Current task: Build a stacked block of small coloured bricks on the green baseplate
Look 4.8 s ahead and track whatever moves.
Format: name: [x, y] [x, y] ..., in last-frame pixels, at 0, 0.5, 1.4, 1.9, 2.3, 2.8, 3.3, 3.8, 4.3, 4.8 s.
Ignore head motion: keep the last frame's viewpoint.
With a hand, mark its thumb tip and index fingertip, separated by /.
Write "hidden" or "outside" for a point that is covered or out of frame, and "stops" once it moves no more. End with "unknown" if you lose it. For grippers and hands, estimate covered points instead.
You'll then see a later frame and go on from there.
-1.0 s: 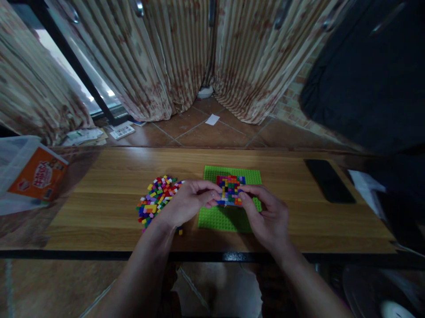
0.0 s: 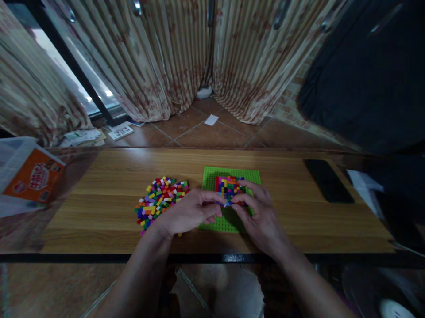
left hand: [225, 210]/[229, 207] [228, 215]/[235, 210] [224, 210]/[228, 209] [224, 202]/[226, 204] [223, 202]/[224, 205] [226, 203]/[228, 205] [224, 203]/[230, 196] [223, 203]/[231, 195] [220, 203]/[232, 185] [210, 198]/[220, 174]
right hand: [235, 204]/[232, 204] [239, 203]/[237, 203] [233, 199]/[235, 201] [245, 187]/[241, 193] [244, 188]/[240, 193] [242, 190]/[239, 193] [235, 197]/[236, 190] [234, 200]/[236, 190] [236, 197]/[241, 183] [237, 200]/[246, 177]

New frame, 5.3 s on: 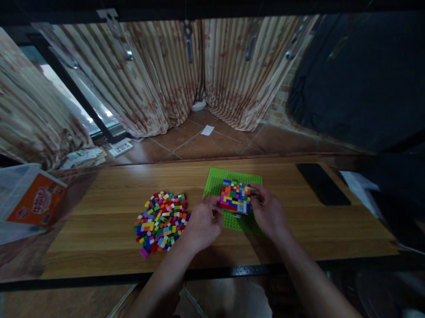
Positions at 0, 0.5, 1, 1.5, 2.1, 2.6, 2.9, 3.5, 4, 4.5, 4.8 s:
small yellow brick: [180, 249] [180, 249] [180, 249] [202, 224] [229, 194] [219, 202] [218, 202] stops
left hand: [218, 215]/[227, 205] [206, 214]/[215, 213] [171, 192]/[177, 190] [173, 193]/[178, 190] [201, 202]/[208, 201] [211, 208]/[220, 204] [212, 209]/[223, 208] [212, 212]/[223, 208] [211, 212]/[221, 211] [210, 214]/[220, 210] [206, 212]/[217, 208]
right hand: [254, 197]/[248, 185] [249, 196]/[243, 185] [176, 261]/[185, 254] [185, 240]/[186, 243] [230, 200]/[226, 195] [221, 203]/[219, 205] [218, 203]/[215, 205] [223, 207]/[216, 204] stops

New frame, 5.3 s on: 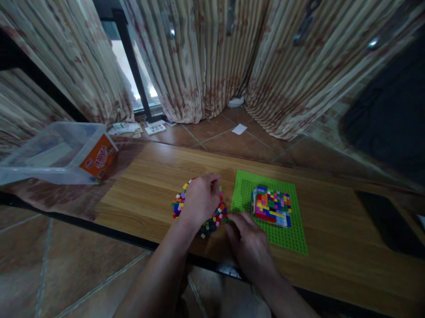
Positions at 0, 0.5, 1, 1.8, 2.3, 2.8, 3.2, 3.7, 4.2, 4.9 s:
small green brick: [226, 220] [224, 217] [257, 209] [263, 203] [264, 204] [269, 204] [263, 203] hidden hidden hidden
left hand: [216, 182]/[223, 179] [219, 187]/[226, 188] [237, 197]/[244, 195] [253, 208]/[260, 212] [253, 209]/[259, 214] [253, 209]/[259, 214] [252, 209]/[259, 212] [253, 211]/[260, 214] [236, 195]/[243, 192] [220, 182]/[226, 179]
right hand: [228, 222]/[223, 219] [227, 220]/[224, 220] [257, 211]/[258, 211] [266, 206]/[260, 205] [269, 208]/[263, 206] [272, 208]/[268, 205] [270, 210]/[268, 199] [269, 210]/[266, 198] [272, 214]/[268, 205] [225, 218]/[220, 214]

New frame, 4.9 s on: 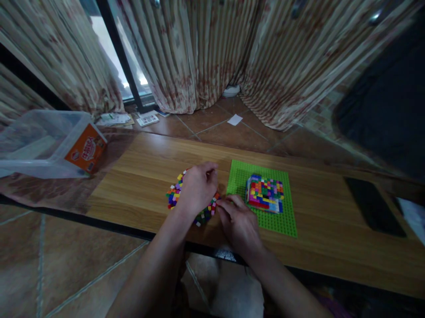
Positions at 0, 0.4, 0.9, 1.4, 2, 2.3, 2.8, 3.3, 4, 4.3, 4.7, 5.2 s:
small red brick: [216, 202] [219, 202] [262, 192] [259, 192] [263, 193] [261, 191] [265, 191] [261, 192] hidden hidden hidden hidden
left hand: [214, 172]/[221, 168] [215, 173]/[222, 170] [231, 184]/[237, 184] [243, 195]/[249, 195] [244, 195]/[249, 196] [244, 195]/[249, 197] [245, 195]/[249, 197] [247, 197]/[249, 199] [217, 175]/[223, 176] [208, 170]/[215, 167] [210, 171]/[216, 170] [209, 173]/[216, 174]
right hand: [220, 207]/[214, 204] [223, 207]/[217, 206] [265, 197]/[261, 195] [263, 196]/[256, 193] [267, 195]/[264, 192] [266, 194]/[263, 190] [268, 196]/[267, 187] [266, 198]/[264, 187] [271, 199]/[267, 191] [239, 208]/[231, 204] [222, 202]/[219, 194] [222, 201]/[219, 201]

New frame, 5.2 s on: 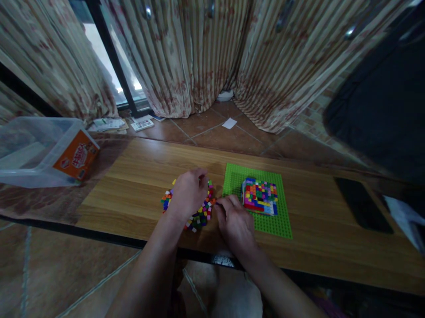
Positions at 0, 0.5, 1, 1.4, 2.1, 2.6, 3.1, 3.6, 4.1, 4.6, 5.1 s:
small purple brick: [215, 202] [225, 209] [264, 196] [258, 194] [259, 197] [259, 197] hidden hidden hidden hidden hidden
small orange brick: hidden [216, 200] [216, 200] [216, 200] [216, 200] [216, 200] [214, 199] [225, 194] [253, 207] [269, 198] [262, 197]
left hand: [205, 177]/[211, 179] [207, 179]/[212, 178] [215, 181]/[219, 182] [216, 182]/[220, 183] [216, 182]/[220, 186] [212, 186]/[216, 193] [210, 200]/[211, 204] [229, 196]/[228, 201] [254, 210]/[250, 215] [247, 199]/[248, 202] [246, 200]/[248, 203]
right hand: [218, 205]/[215, 205] [226, 212]/[219, 209] [268, 201]/[261, 196] [261, 198]/[254, 196] [267, 203]/[258, 198] [266, 204]/[255, 200] [269, 200]/[261, 195] [265, 202]/[256, 196] [256, 212]/[246, 205] [270, 200]/[267, 197] [260, 197]/[260, 194]

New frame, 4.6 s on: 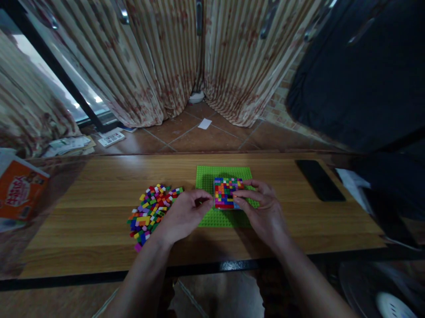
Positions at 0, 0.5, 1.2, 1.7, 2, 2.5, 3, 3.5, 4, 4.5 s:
small lime green brick: hidden hidden hidden hidden hidden hidden [229, 196] [235, 191] [249, 185] [235, 196]
small orange and dark green brick piece: hidden hidden hidden hidden hidden [183, 186] [225, 195] [228, 192] [215, 183] [207, 179]
left hand: [214, 202]/[217, 203] [213, 203]/[218, 204] [215, 203]/[219, 205] [169, 193]/[179, 188] [172, 197]/[181, 193] [182, 190]/[189, 185] [231, 195]/[238, 197] [231, 195]/[237, 189] [221, 186]/[222, 183] [213, 182]/[213, 178]
right hand: [237, 197]/[234, 195] [229, 196]/[229, 193] [228, 196]/[233, 194] [237, 188]/[238, 187] [237, 188]/[239, 188] [244, 187]/[241, 186] [236, 197]/[227, 189] [239, 193]/[230, 188] [251, 188]/[242, 179] [238, 198]/[233, 197]

